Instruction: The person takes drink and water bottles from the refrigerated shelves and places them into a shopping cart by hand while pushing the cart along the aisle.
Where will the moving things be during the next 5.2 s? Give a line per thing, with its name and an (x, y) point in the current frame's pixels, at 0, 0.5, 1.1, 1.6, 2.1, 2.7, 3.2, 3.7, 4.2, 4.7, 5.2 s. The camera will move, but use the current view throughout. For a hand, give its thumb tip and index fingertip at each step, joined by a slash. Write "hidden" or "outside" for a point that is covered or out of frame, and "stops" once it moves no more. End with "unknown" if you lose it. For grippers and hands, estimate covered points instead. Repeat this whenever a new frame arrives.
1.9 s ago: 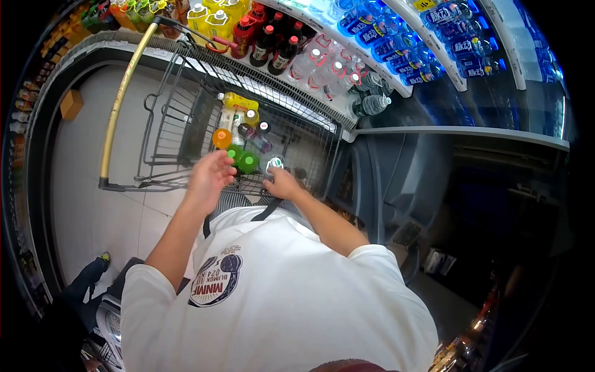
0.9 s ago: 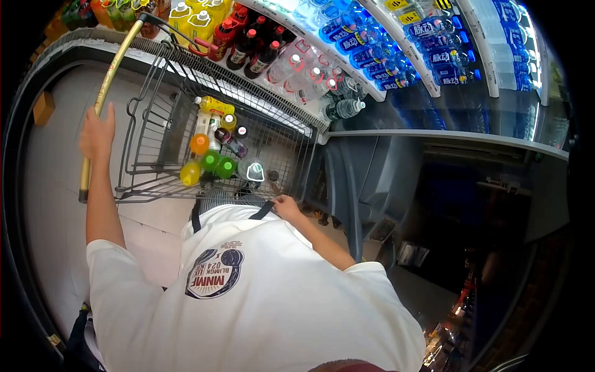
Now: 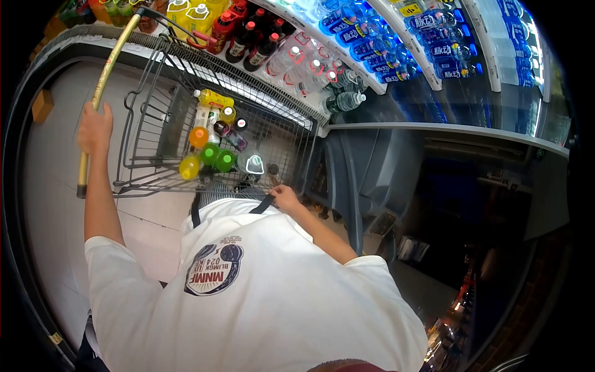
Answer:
left hand: (104, 103)/(91, 105) (104, 104)/(90, 105) (105, 105)/(90, 105) (105, 103)/(90, 104) (103, 105)/(91, 108) (104, 105)/(90, 106) (103, 106)/(90, 108) (103, 106)/(90, 107) (104, 107)/(91, 106) (104, 110)/(86, 103) (116, 219)/(94, 223)
right hand: (270, 191)/(271, 192) (268, 190)/(270, 194) (284, 181)/(284, 184) (272, 189)/(273, 190) (277, 185)/(280, 187) (273, 183)/(276, 187) (273, 186)/(276, 188) (273, 186)/(277, 190) (280, 181)/(281, 184) (308, 164)/(307, 167) (321, 156)/(320, 161)

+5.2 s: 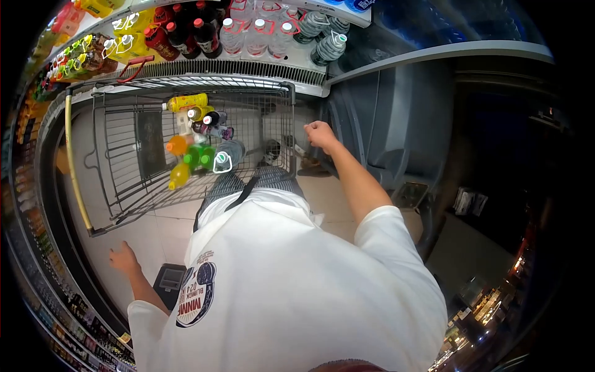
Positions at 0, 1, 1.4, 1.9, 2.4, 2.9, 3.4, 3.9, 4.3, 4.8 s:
Wahaha water bottle with red handle: (281, 42) (281, 40) (280, 44) (286, 48) (208, 95) (188, 213) (193, 225) (207, 217) (207, 216) (181, 220)
left hand: (122, 242)/(109, 249) (212, 276)/(207, 276) (210, 266)/(206, 264) (197, 259)/(193, 257) (156, 190)/(164, 183) (158, 184)/(187, 187) (164, 287)/(194, 241) (172, 293)/(202, 240) (183, 271)/(212, 239) (134, 248)/(202, 269)
right hand: (304, 126)/(307, 132) (289, 25)/(296, 29) (288, 31)/(295, 36) (291, 28)/(292, 31) (261, 8)/(263, 26) (185, 161)/(227, 215) (194, 65)/(200, 92) (220, 58)/(228, 86) (212, 79)/(197, 111) (197, 83)/(165, 106)

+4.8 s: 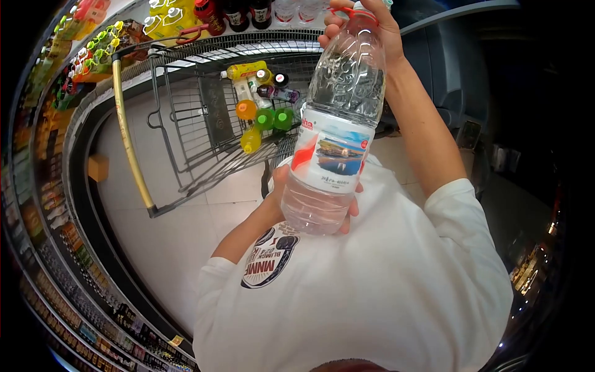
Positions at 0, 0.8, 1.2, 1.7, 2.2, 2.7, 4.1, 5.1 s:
wire shopping cart with yellow handle: (240, 104) (240, 104) (240, 104) (240, 104) (240, 104) (240, 104) (254, 103) (253, 101)
Wahaha water bottle with red handle: (337, 126) (329, 123) (328, 123) (318, 123) (320, 125) (317, 123) (323, 78) (302, 81)
left hand: (275, 167)/(363, 182) (282, 137)/(349, 153) (281, 137)/(347, 154) (299, 149)/(348, 168) (284, 139)/(347, 156) (282, 146)/(313, 148) (144, 156)/(145, 167) (142, 154)/(146, 164)
right hand: outside/(339, 2) outside/(330, 14) outside/(330, 16) (362, 20)/(320, 21) (332, 23)/(317, 38) (344, 27)/(332, 41) (322, 64)/(330, 51) (302, 81)/(307, 66)

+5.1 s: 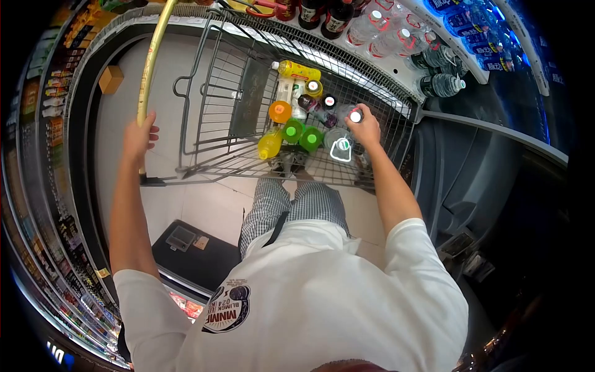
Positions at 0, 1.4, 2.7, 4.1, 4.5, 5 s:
wire shopping cart with yellow handle: (288, 104) (296, 108) (242, 118) (181, 129) (174, 128) (166, 129)
Wahaha water bottle with red handle: (347, 116) (92, 173) stops
left hand: (155, 112)/(154, 121) (153, 119)/(154, 128) (130, 162)/(133, 165) (123, 209)/(123, 208) (125, 216)/(123, 215) (134, 222)/(131, 223)
right hand: (348, 119)/(360, 107) (366, 181)/(363, 185) (333, 165)/(336, 168) (273, 134)/(276, 131) (295, 141)/(298, 140) (304, 145)/(307, 145)

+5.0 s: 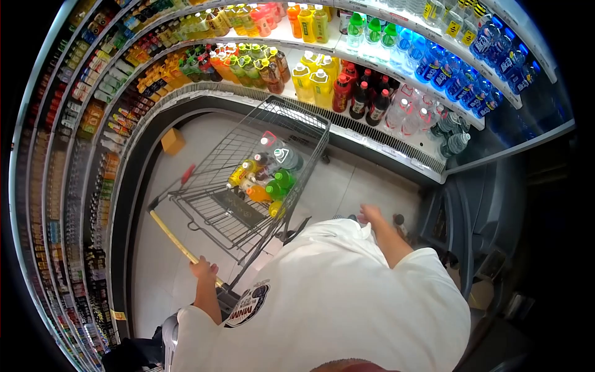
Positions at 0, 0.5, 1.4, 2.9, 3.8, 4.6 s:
wire shopping cart with yellow handle: (251, 184) (246, 180) (245, 174) (270, 168) (274, 174) (259, 163)
left hand: (202, 256)/(196, 258) (200, 256)/(196, 259) (197, 249)/(198, 253) (274, 229)/(282, 232) (275, 191)/(274, 183) (295, 215)/(285, 203)
right hand: (360, 205)/(361, 206) (375, 214)/(373, 218) (379, 224)/(380, 225) (416, 175)/(411, 179) outside outside

